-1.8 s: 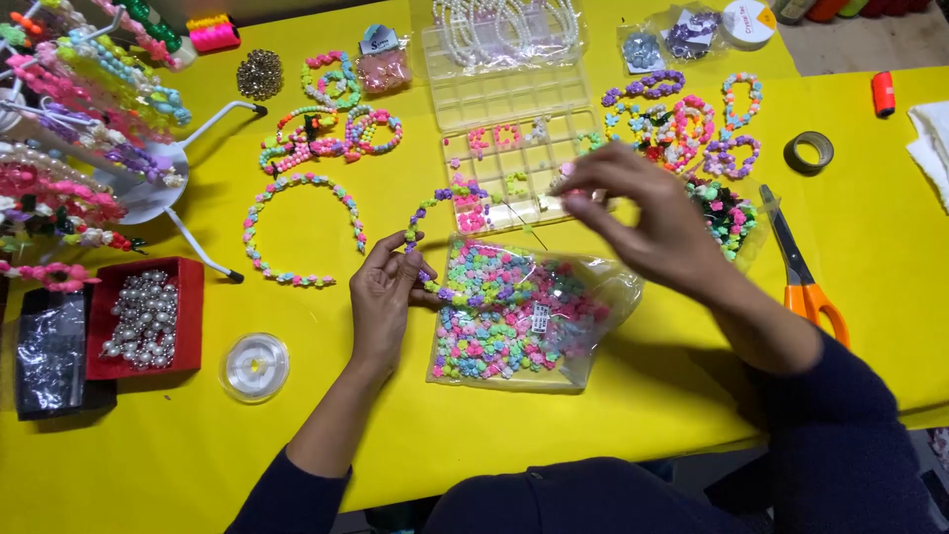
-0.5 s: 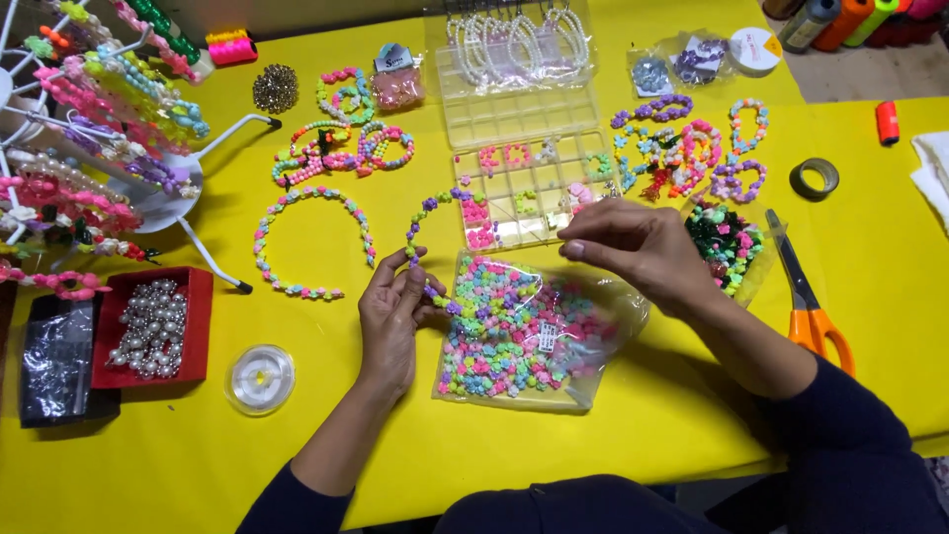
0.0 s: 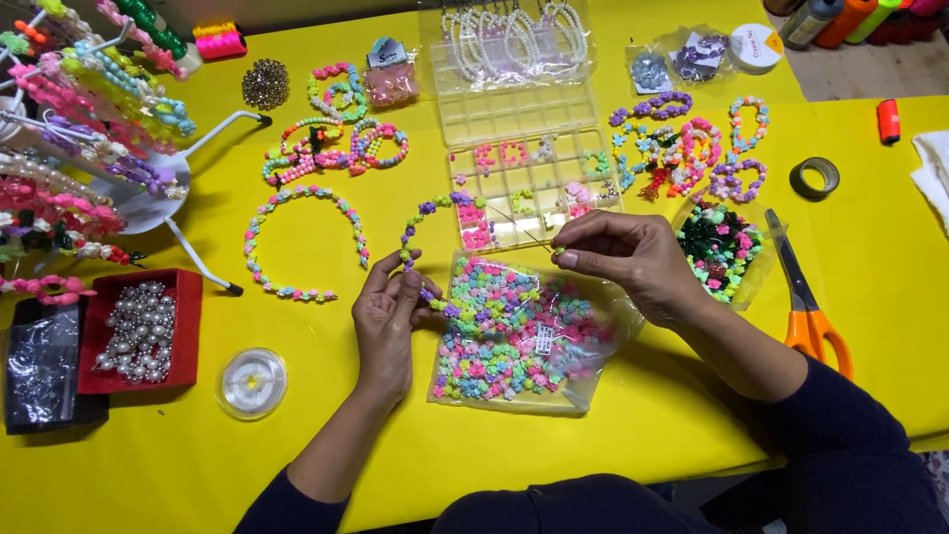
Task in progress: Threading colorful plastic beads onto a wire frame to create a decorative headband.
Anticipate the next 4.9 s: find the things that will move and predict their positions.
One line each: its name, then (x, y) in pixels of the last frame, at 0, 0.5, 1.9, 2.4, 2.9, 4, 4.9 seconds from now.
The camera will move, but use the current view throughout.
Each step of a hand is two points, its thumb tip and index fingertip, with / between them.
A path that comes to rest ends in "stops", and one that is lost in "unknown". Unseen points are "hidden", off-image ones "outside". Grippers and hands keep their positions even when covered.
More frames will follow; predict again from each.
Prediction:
left hand: (414, 272)/(415, 248) (415, 275)/(416, 253) (431, 278)/(398, 230) (422, 278)/(436, 262) stops
right hand: (563, 263)/(561, 241) (561, 271)/(557, 247) (509, 248)/(488, 238) (560, 240)/(538, 223) (622, 374)/(602, 354) (499, 381)/(490, 376) (497, 379)/(496, 372)

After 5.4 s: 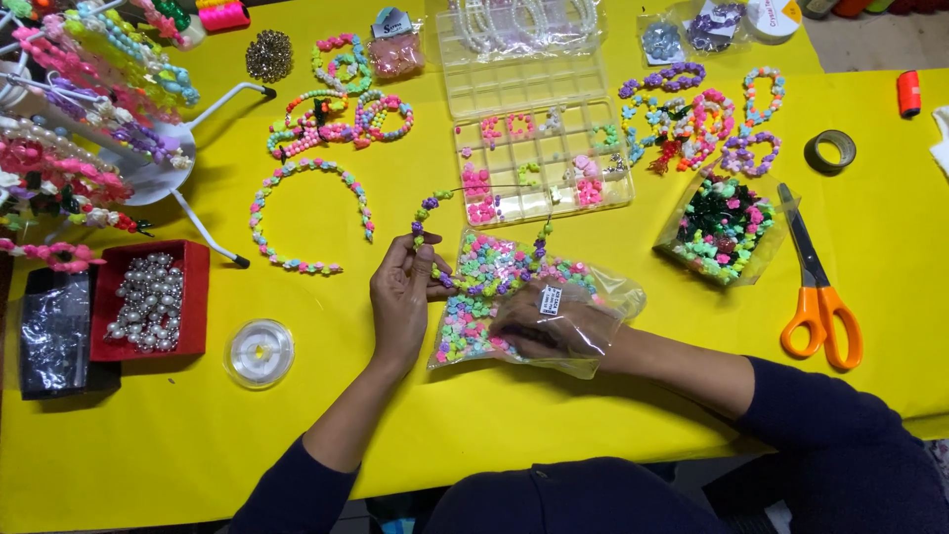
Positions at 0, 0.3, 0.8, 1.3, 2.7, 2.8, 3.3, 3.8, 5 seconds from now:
wire headband with purple and green beads: (452, 283) (451, 282) (451, 282) (454, 285) (448, 281) (450, 282) (447, 281) (454, 283) (473, 291)
large clear bag of pastel beads: (528, 306) (530, 304) (530, 306) (553, 314) (547, 308) stops
small purple bead: hidden hidden hidden hidden (648, 303) (668, 294) (618, 279) (567, 265) (562, 178)
left hand: (424, 247)/(436, 239) (423, 246)/(435, 238) (424, 246)/(436, 239) (425, 251)/(440, 246) (425, 255)/(433, 253) (427, 256)/(435, 252) (417, 255)/(430, 250) (428, 255)/(440, 248) (446, 269)/(461, 257)
right hand: (507, 341)/(488, 330) (505, 336)/(487, 319) (504, 336)/(499, 328) (527, 352)/(527, 341) (658, 314)/(647, 305) (682, 307)/(668, 296) (557, 293)/(548, 290) (580, 264)/(565, 260) (563, 191)/(562, 166)

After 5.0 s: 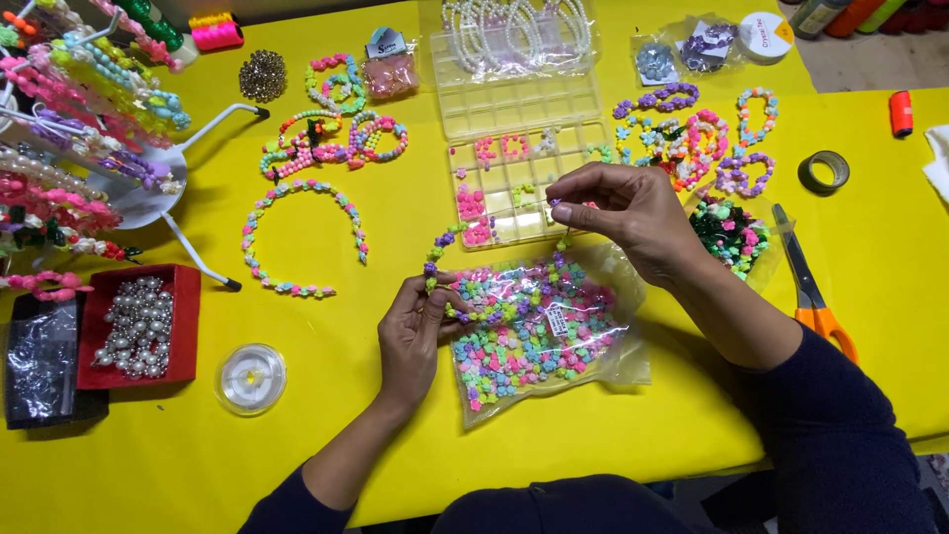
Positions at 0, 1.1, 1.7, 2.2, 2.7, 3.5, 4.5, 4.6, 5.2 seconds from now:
wire headband with purple and green beads: (466, 316) (466, 317) (469, 318) (460, 311) (441, 300) (474, 322) (464, 316) stops
small purple bead: hidden hidden hidden hidden hidden (566, 199) (554, 212) stops
left hand: (438, 294)/(454, 280) (439, 296)/(455, 281) (443, 297)/(460, 278) (433, 288)/(450, 273) (412, 277)/(424, 264) (449, 297)/(466, 283) (434, 291)/(451, 274) stops
right hand: (556, 217)/(554, 191) (554, 221)/(552, 198) (546, 219)/(539, 207) (531, 263)/(519, 252) (549, 314)/(522, 316) (566, 211)/(560, 187) (559, 227)/(550, 203) stops

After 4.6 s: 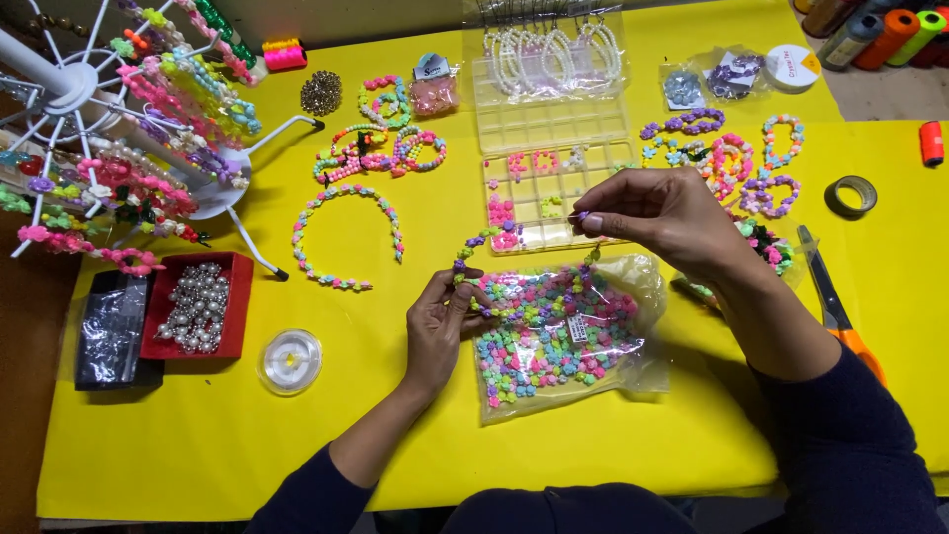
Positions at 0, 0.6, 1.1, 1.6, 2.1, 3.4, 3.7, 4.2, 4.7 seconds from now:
small purple bead: (580, 218) (579, 218) (577, 222) (555, 240) hidden hidden hidden hidden hidden
left hand: (465, 287)/(481, 275) (466, 289)/(480, 274) (462, 288)/(477, 273) (481, 300)/(496, 283) (470, 286)/(485, 275) (470, 281)/(482, 272) (469, 281)/(481, 272) (474, 288)/(488, 276) (476, 290)/(493, 278)
right hand: (584, 230)/(577, 208) (583, 229)/(577, 209) (581, 232)/(574, 215) (563, 249)/(554, 240) (613, 205)/(602, 179) (771, 274)/(752, 270) (779, 279)/(778, 284) (758, 250)/(770, 259) (602, 237)/(588, 216)

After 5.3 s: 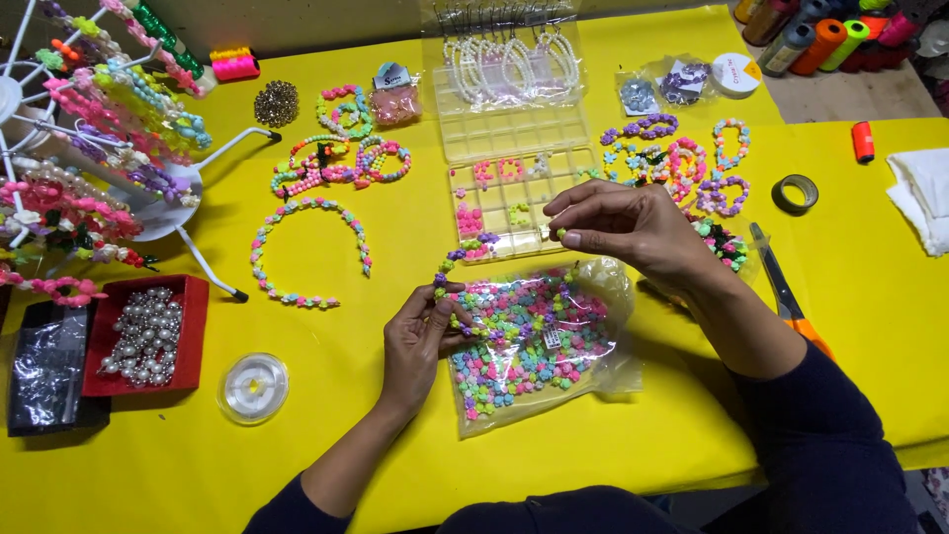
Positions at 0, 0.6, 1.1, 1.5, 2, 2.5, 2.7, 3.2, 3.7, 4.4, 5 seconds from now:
right hand: (562, 243)/(553, 227) (563, 238)/(558, 224) (563, 239)/(558, 225) (562, 242)/(556, 226) (563, 243)/(560, 227) (560, 248)/(554, 234) (564, 246)/(554, 230) (568, 242)/(558, 227) (570, 240)/(561, 227) (557, 243)/(554, 228) (590, 230)/(569, 199)

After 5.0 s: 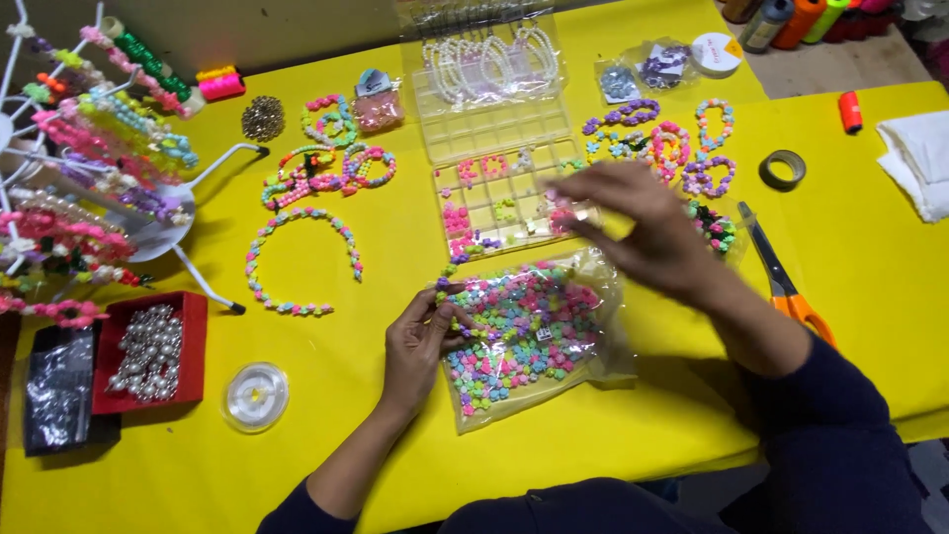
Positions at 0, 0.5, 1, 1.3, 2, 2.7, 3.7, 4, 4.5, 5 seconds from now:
small lime green bead: hidden hidden hidden hidden (542, 212) (541, 215) (540, 221) (541, 219) (538, 220) (527, 235)
right hand: (566, 221)/(542, 192) (707, 257)/(707, 260) (721, 244)/(711, 245) (621, 212)/(615, 199) (546, 222)/(536, 204) (547, 226)/(539, 209) (545, 230)/(537, 215) (546, 228)/(538, 213) (540, 231)/(536, 216) (534, 241)/(526, 231)

